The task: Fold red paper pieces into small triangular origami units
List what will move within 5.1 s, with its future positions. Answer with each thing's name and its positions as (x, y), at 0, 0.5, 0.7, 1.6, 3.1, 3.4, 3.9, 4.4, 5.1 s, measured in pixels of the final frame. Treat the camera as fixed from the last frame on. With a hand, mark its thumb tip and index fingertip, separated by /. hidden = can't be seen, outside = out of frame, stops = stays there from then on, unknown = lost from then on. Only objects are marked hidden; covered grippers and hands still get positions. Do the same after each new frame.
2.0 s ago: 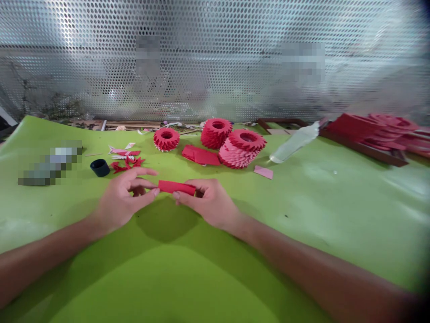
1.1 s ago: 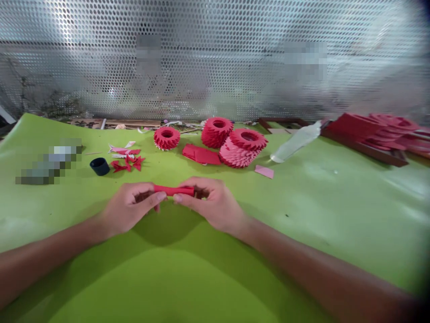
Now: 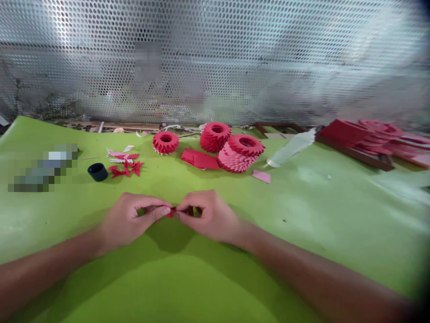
small red paper piece: (173, 212) (169, 211) (168, 207) (167, 203) (167, 201) (166, 201) (166, 200) (169, 203) (168, 208)
left hand: (170, 210)/(172, 212) (164, 207)/(170, 208) (163, 203)/(167, 205) (164, 203)/(164, 202) (158, 204)/(161, 204) (160, 205)/(161, 205) (158, 202)/(159, 205) (162, 206)/(165, 207) (164, 208)/(167, 215)
right hand: (177, 213)/(174, 217) (173, 211)/(168, 213) (172, 209)/(168, 209) (171, 204)/(172, 204) (180, 208)/(170, 201) (178, 208)/(169, 202) (184, 202)/(174, 196) (171, 205)/(167, 204) (169, 207)/(167, 206)

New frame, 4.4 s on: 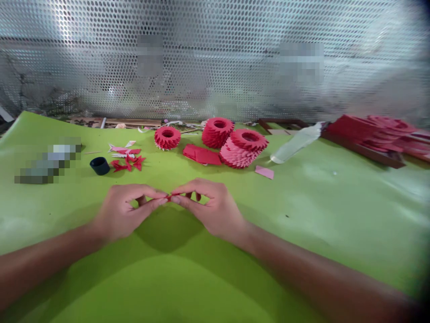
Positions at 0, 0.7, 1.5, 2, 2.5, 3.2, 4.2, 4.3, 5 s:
small red paper piece: (169, 196) (168, 201) (167, 197) (168, 192) (165, 191) (167, 206) (175, 211) stops
left hand: (163, 199)/(166, 200) (165, 202)/(168, 208) (166, 197)/(162, 206) (165, 193)/(160, 202) (164, 193)/(158, 200) (171, 214)/(159, 220) (169, 235)/(173, 217) (168, 233)/(174, 219) (169, 237)/(179, 216)
right hand: (171, 198)/(168, 198) (170, 200)/(168, 200) (171, 193)/(172, 200) (175, 189)/(172, 194) (171, 206)/(168, 195) (170, 208)/(162, 208) (183, 216)/(177, 217) (180, 213)/(178, 213) (174, 205)/(179, 204)

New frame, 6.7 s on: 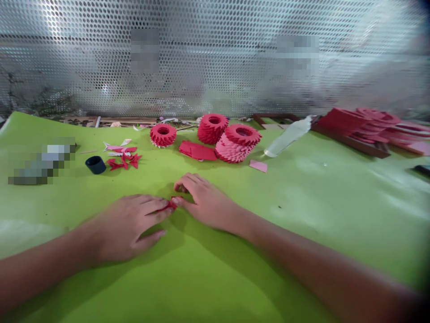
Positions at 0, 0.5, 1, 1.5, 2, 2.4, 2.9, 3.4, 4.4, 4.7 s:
small red paper piece: (172, 205) (174, 203) (164, 189) (167, 190) (170, 195) (169, 193) (173, 193) (173, 207) (171, 210) (169, 198)
left hand: (163, 232)/(171, 212) (161, 224)/(169, 208) (166, 198)/(162, 208) (166, 200)/(162, 206) (167, 201)/(164, 210) (167, 199)/(164, 207) (166, 197)/(163, 201) (172, 208)/(164, 216) (169, 208)/(162, 221) (166, 203)/(158, 217)
right hand: (173, 198)/(175, 192) (175, 204)/(181, 201) (164, 211)/(169, 209) (164, 209)/(175, 215) (167, 193)/(170, 205) (168, 196)/(173, 204) (170, 199)/(176, 205) (169, 196)/(174, 209) (169, 202)/(173, 211) (169, 197)/(173, 201)

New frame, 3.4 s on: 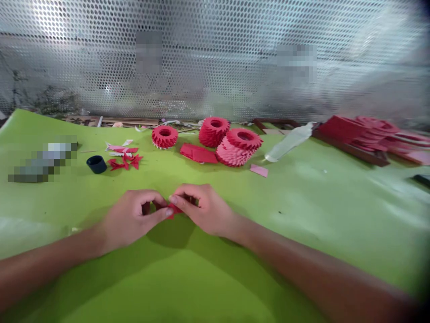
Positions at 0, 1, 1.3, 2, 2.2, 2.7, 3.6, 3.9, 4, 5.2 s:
small red paper piece: (173, 209) (172, 212) (170, 201) (166, 209) (164, 212) (165, 210) (167, 211) (166, 212) (166, 214) (171, 201)
left hand: (172, 210)/(164, 218) (170, 211)/(162, 223) (167, 205)/(158, 219) (167, 202)/(158, 219) (166, 197)/(155, 220) (165, 199)/(152, 218) (167, 201)/(162, 215) (166, 202)/(162, 214) (167, 203)/(161, 217) (163, 202)/(167, 198)
right hand: (170, 198)/(174, 211) (170, 204)/(174, 214) (171, 199)/(173, 203) (178, 207)/(169, 212) (176, 209)/(168, 215) (166, 201)/(171, 213) (168, 205)/(172, 214) (166, 206)/(174, 215) (164, 206)/(178, 216) (175, 205)/(173, 205)

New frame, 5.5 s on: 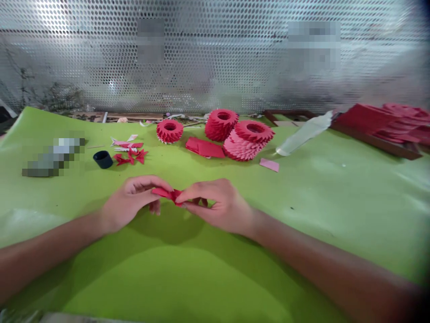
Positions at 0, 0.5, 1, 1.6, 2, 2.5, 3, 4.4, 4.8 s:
small red paper piece: (169, 195) (169, 197) (169, 205) (167, 196) (168, 198) (175, 199) (177, 192) (177, 201) (175, 196)
left hand: (166, 197)/(171, 194) (166, 196)/(171, 197) (167, 200)/(173, 202) (167, 196)/(169, 197) (163, 193)/(169, 196) (175, 194)/(170, 213) (174, 194)/(163, 211) (177, 203)/(169, 214) (178, 207)/(170, 215)
right hand: (180, 206)/(174, 205) (180, 207)/(174, 209) (178, 218)/(174, 219) (175, 209)/(173, 205) (174, 202)/(170, 183) (172, 207)/(172, 189) (175, 204)/(175, 198) (176, 200)/(183, 210) (178, 195)/(178, 201)

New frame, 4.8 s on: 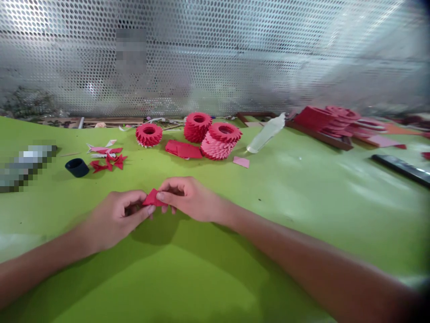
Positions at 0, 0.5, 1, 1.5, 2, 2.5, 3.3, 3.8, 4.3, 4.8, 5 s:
left hand: (156, 208)/(150, 217) (153, 207)/(148, 216) (154, 209)/(150, 217) (152, 200)/(153, 215) (153, 201)/(150, 217) (152, 204)/(142, 219) (148, 208)/(146, 213) (144, 206)/(144, 209) (144, 203)/(149, 206) (142, 197)/(143, 206) (143, 198)/(142, 210)
right hand: (155, 197)/(156, 203) (150, 199)/(156, 206) (146, 201)/(151, 205) (147, 200)/(154, 207) (148, 201)/(155, 208) (151, 204)/(157, 209) (152, 205)/(157, 209) (152, 210)/(156, 213) (154, 205)/(161, 217) (154, 191)/(155, 209) (151, 197)/(155, 209)

